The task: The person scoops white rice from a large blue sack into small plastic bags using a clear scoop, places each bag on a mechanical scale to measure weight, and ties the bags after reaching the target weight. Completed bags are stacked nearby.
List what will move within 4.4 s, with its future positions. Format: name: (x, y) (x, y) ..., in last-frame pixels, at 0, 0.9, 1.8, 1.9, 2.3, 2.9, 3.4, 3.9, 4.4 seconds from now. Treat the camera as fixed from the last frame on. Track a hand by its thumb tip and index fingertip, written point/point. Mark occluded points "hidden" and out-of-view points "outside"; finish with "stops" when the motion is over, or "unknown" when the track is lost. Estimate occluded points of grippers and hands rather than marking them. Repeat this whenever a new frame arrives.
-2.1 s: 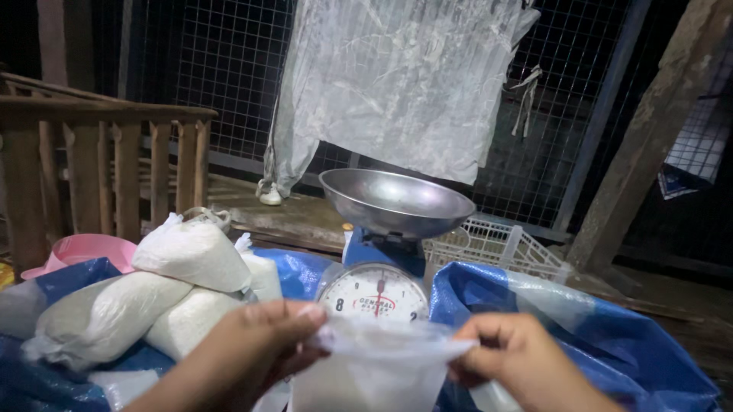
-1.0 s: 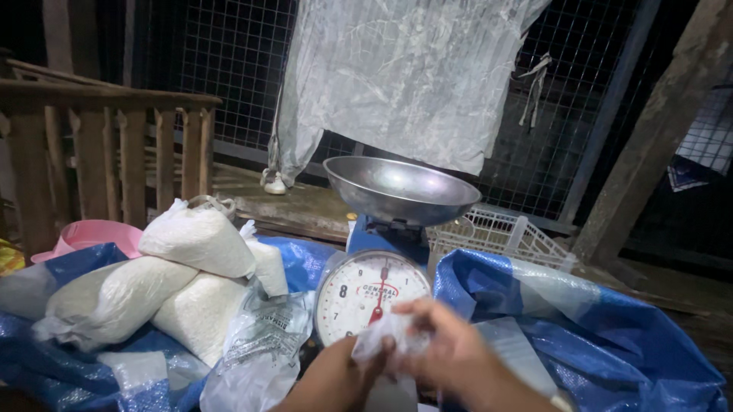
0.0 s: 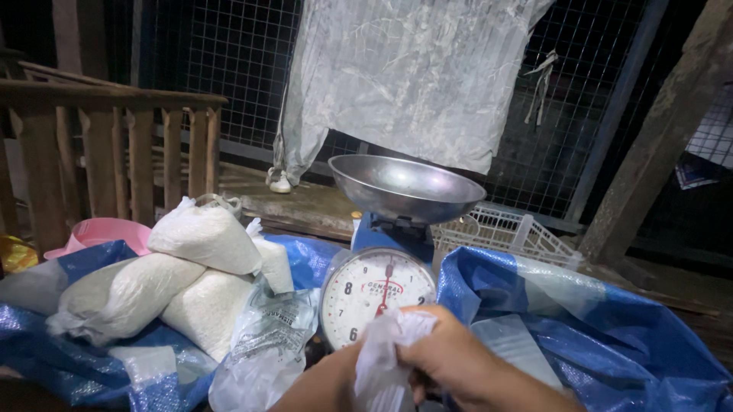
plastic bag filled with rice: (384, 372) (375, 367) (392, 375) (389, 371) (383, 391) (389, 387) (389, 395) (391, 399) (388, 405)
left hand: (399, 390)/(403, 333) (404, 401)/(400, 374) (389, 389)/(379, 385) (389, 388)/(387, 383) (385, 390)/(375, 391) (383, 384)/(379, 394) (386, 375)/(383, 388) (380, 391)/(375, 392) (370, 393)/(371, 391)
right hand: (386, 348)/(376, 345) (376, 323)/(386, 324) (400, 324)/(407, 327) (409, 310)/(409, 312) (388, 382)/(393, 368) (398, 351)/(374, 357) (402, 350)/(386, 364) (403, 348)/(392, 369) (424, 392)/(431, 394)

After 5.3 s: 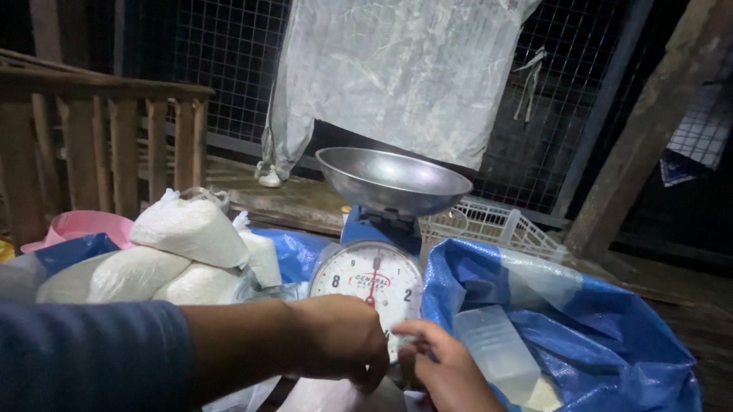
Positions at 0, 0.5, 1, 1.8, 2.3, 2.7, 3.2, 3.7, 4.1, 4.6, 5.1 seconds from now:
plastic bag filled with rice: (341, 397) (351, 398) (356, 400) (364, 399) (369, 400) (369, 400) (370, 400) (371, 400) (375, 393) (375, 379) (382, 317)
left hand: (359, 386)/(363, 394) (366, 381)/(391, 363) (357, 386)/(372, 396) (360, 372)/(353, 373) (364, 372)/(351, 374) (367, 381)/(353, 374) (363, 377)/(360, 375) (364, 378)/(361, 373) (372, 365)/(367, 344) (377, 332)/(380, 340) (374, 217)/(392, 224)
right hand: (402, 359)/(390, 335) (374, 363)/(362, 363) (378, 372)/(369, 368) (382, 380)/(381, 372) (382, 388)/(390, 376) (377, 381)/(386, 388) (381, 379)/(382, 382) (373, 374)/(382, 372) (375, 347)/(387, 346) (382, 313)/(382, 320) (414, 281)/(375, 305)

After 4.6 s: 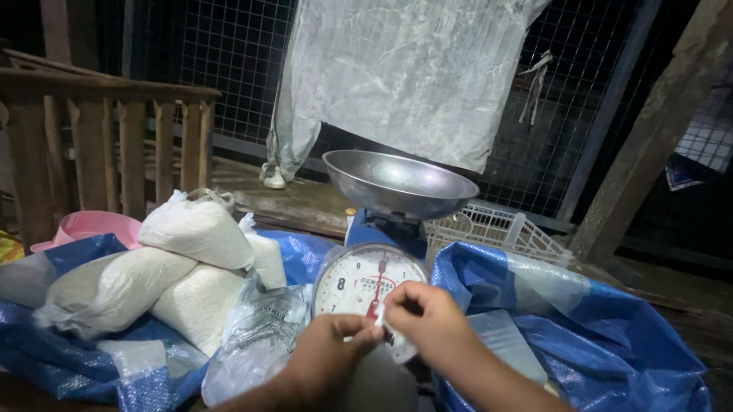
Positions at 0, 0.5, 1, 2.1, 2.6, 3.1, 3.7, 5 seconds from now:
plastic bag filled with rice: (378, 380) (384, 317) (366, 297) (260, 295) (109, 235) (105, 251) (80, 255) (62, 262)
thin translucent plastic bag: (243, 375) (243, 375) (243, 375) (243, 375) (243, 375) (243, 375) (243, 375) (258, 373)
left hand: (380, 333)/(384, 340) (378, 217)/(396, 224) (335, 182)/(361, 183) (241, 250)/(272, 280) (68, 220)/(74, 260) (55, 223)/(52, 257) (55, 227)/(41, 270) (264, 372)/(256, 358)
right hand: (385, 314)/(385, 320) (418, 282)/(378, 306) (403, 251)/(352, 253) (290, 244)/(279, 263) (305, 288)/(309, 298) (294, 305)/(293, 313) (294, 321)/(291, 326) (289, 391)/(291, 353)

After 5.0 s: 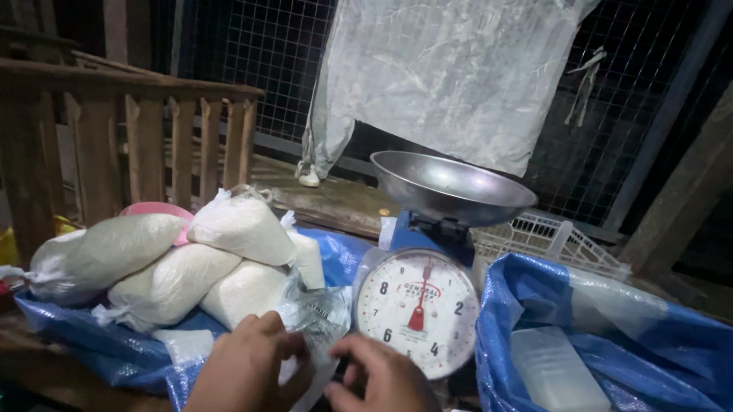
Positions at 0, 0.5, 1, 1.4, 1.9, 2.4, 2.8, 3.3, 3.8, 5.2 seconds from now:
thin translucent plastic bag: (307, 375) (338, 333) (379, 323) (381, 343) (392, 331) (373, 336) (383, 348) (442, 345) (430, 374) (415, 386)
clear plastic scoop: (557, 370) (557, 370) (557, 370) (557, 370) (557, 370) (557, 370) (557, 370) (557, 370) (557, 370) (553, 394)
left hand: (307, 372)/(299, 358) (355, 244)/(355, 234) (334, 304)/(343, 327) (317, 300)/(329, 339) (288, 280)/(316, 317) (255, 301)/(261, 317) (275, 296)/(255, 288) (457, 370)/(435, 366) (380, 328)/(398, 343) (366, 401)/(380, 376)
right hand: (333, 395)/(335, 355) (371, 308)/(361, 288) (448, 289)/(439, 296) (469, 307)/(462, 309) (486, 324)/(487, 321) (493, 339)/(490, 338) (486, 349)/(483, 359) (439, 336)/(425, 333) (482, 348)/(454, 354) (550, 354)/(548, 383)

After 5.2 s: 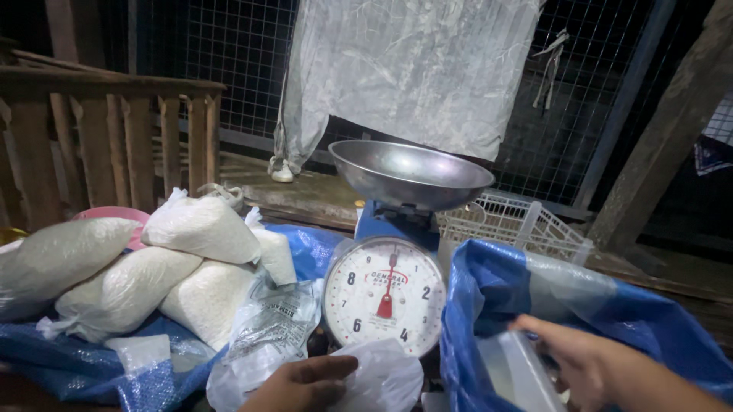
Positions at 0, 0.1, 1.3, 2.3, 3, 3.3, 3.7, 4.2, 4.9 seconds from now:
thin translucent plastic bag: (378, 375) (373, 374) (381, 378) (378, 376) (378, 367) (389, 364) (389, 375) (380, 384) (360, 389)
clear plastic scoop: (518, 372) (518, 378) (561, 360) (511, 375) (535, 343) (481, 296) (446, 300) (409, 325) (359, 342)
left hand: (333, 394)/(349, 368) (335, 397)/(347, 366) (352, 410)/(347, 377) (357, 410)/(341, 363) (381, 397)/(341, 330) (384, 398)/(351, 330) (353, 401)/(361, 356) (380, 407)/(367, 334) outside/(349, 330)
right hand: (515, 333)/(515, 362) (518, 341)/(512, 366) (585, 397)/(553, 334) (524, 363)/(517, 349) (573, 319)/(548, 329) (522, 272)/(516, 262) (465, 288)/(472, 250) (424, 321)/(436, 251) (388, 360)/(383, 265)

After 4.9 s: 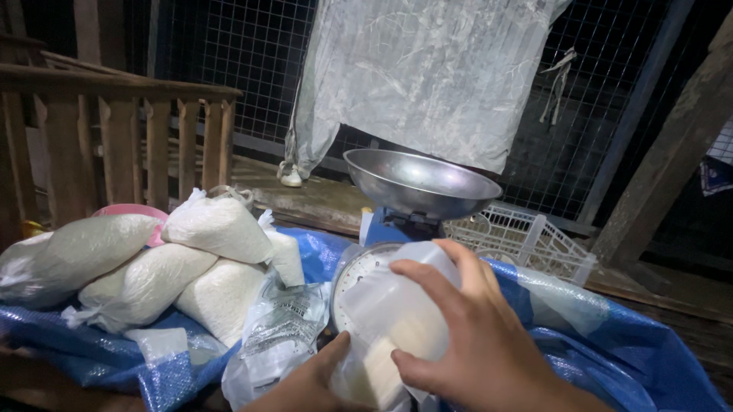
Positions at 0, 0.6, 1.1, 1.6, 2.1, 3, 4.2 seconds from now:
thin translucent plastic bag: (366, 389) (376, 374) (398, 362) (384, 375) (396, 371) (386, 365) (376, 361)
clear plastic scoop: (401, 320) (524, 339) (570, 354) (574, 377) (557, 386) (502, 378) (448, 303)
left hand: outside/(356, 331) (378, 403)/(352, 333) (406, 379)/(390, 318) (403, 360)/(388, 300) (405, 395)/(398, 324) (387, 392)/(372, 324) (391, 394)/(350, 307)
right hand: (399, 358)/(396, 266) (542, 315)/(548, 301) (568, 401)/(561, 333) (599, 409)/(571, 354) (563, 398)/(561, 356) (516, 371)/(519, 362) (444, 303)/(464, 245)

